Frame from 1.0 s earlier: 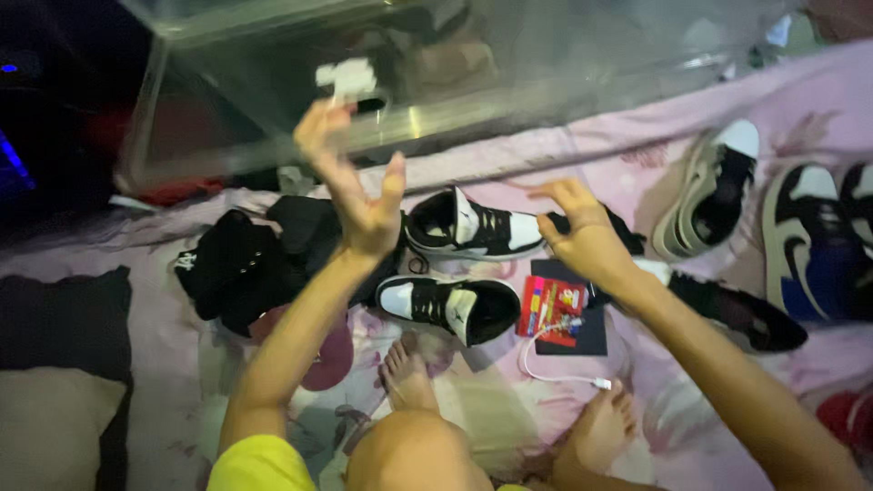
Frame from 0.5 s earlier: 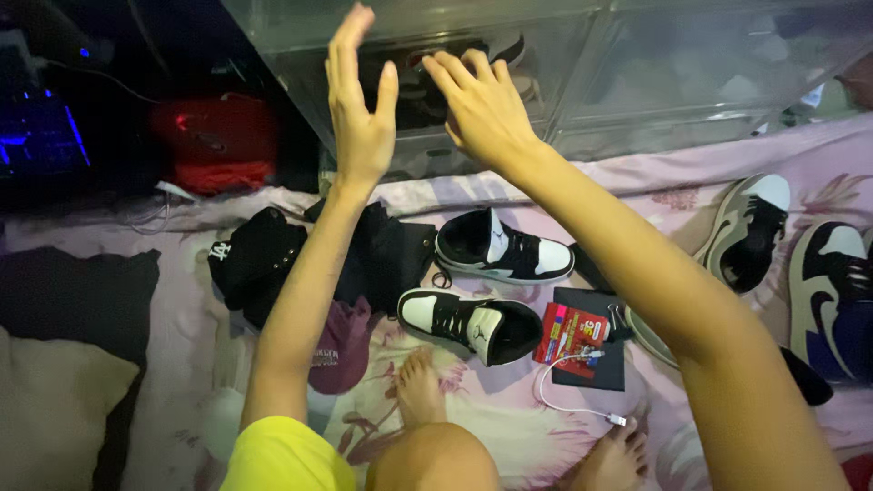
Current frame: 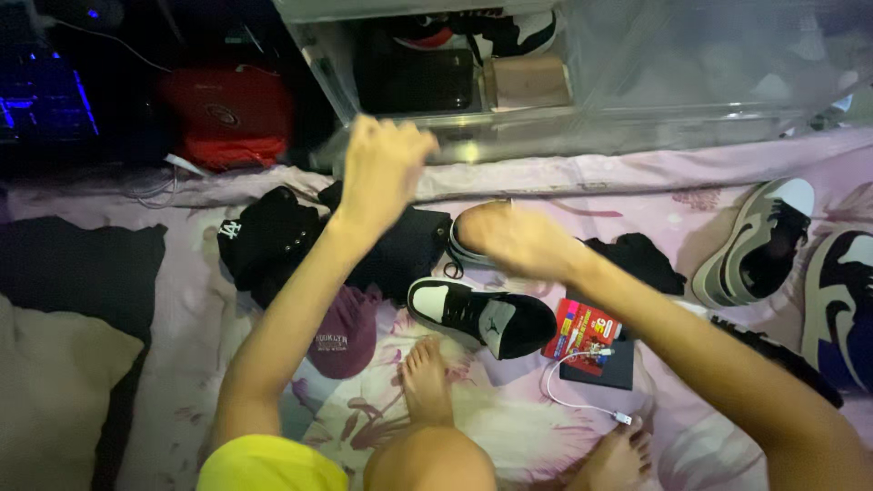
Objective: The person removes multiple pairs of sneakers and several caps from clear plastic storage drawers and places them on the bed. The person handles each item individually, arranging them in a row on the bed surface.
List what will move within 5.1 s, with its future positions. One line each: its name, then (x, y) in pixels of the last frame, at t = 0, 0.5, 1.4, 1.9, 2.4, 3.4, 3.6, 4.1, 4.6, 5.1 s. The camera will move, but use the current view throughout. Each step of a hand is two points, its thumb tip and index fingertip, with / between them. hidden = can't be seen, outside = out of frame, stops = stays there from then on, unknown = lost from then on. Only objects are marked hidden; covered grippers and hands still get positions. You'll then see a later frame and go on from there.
clear plastic shoe box door: (457, 147) (477, 172) stops
black smartphone: (416, 79) (416, 79) (431, 84) (271, 247) (245, 328) (257, 346) stops
pink wallet stacked with a phone: (528, 80) (528, 80) (525, 69) (531, 60) (523, 70) (515, 82) (512, 67) (689, 191) outside outside
left hand: (421, 174)/(429, 149) (413, 102)/(389, 46) (410, 99)/(407, 68) (303, 229)/(281, 227) (250, 329)/(211, 329) (492, 86)/(483, 94) (489, 63)/(467, 58) (640, 170)/(630, 153) (797, 414)/(829, 353) (715, 307)/(759, 246)
right hand: (491, 245)/(468, 226) (523, 124)/(516, 96) (508, 85)/(516, 59) (447, 133)/(434, 115) (325, 240)/(294, 224) (522, 69)/(526, 69) (528, 67)/(522, 56) (689, 178)/(697, 157) (800, 478)/(788, 440) (814, 371)/(832, 333)

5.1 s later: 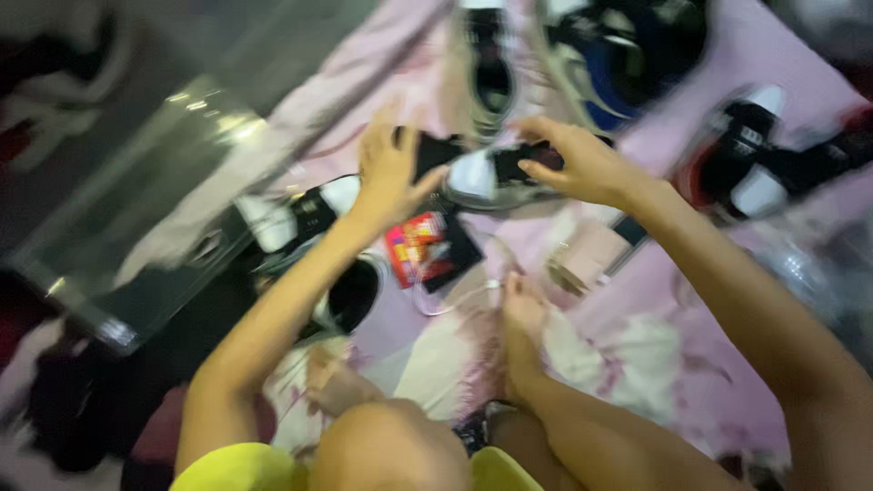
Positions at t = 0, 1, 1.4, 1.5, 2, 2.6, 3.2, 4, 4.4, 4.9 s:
peach and white sneaker: hidden (52, 121) (89, 120) (105, 132) (320, 95) (411, 92) (382, 93) stops
red, black and white sneaker: (52, 90) (52, 90) (52, 90) (52, 90) (52, 90) (52, 90) (49, 125) (434, 203) (391, 220) (391, 220)
left hand: (441, 171)/(416, 103) (72, 142)/(33, 173) (95, 175)/(38, 163) (139, 203)/(46, 187) (340, 198)/(309, 156) (319, 136)/(307, 107) (73, 178)/(24, 162) (397, 243)/(403, 220) (57, 131)/outside outside
right hand: (521, 168)/(511, 129) (147, 130)/(126, 99) (155, 58)/(187, 101) (165, 70)/(160, 101) (366, 76)/(334, 97) (398, 108)/(394, 83) (276, 160)/(255, 137) (490, 160)/(495, 163) (329, 163)/(312, 114) (126, 114)/(86, 57)

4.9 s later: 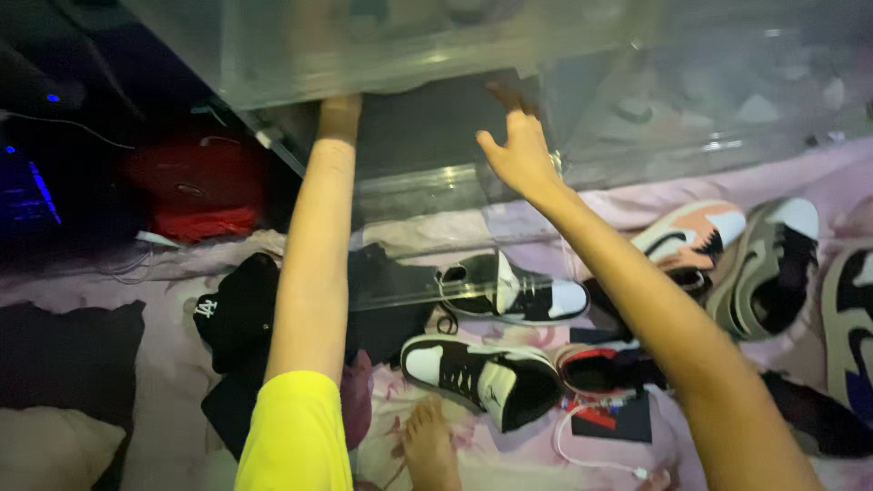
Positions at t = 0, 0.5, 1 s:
peach and white sneaker: hidden (419, 94) (524, 258)
left hand: (355, 35)/(335, 32) (326, 110)/(354, 92) (425, 237)/(464, 210)
right hand: (482, 135)/(497, 86) (520, 118)/(505, 111) (629, 270)/(614, 223)

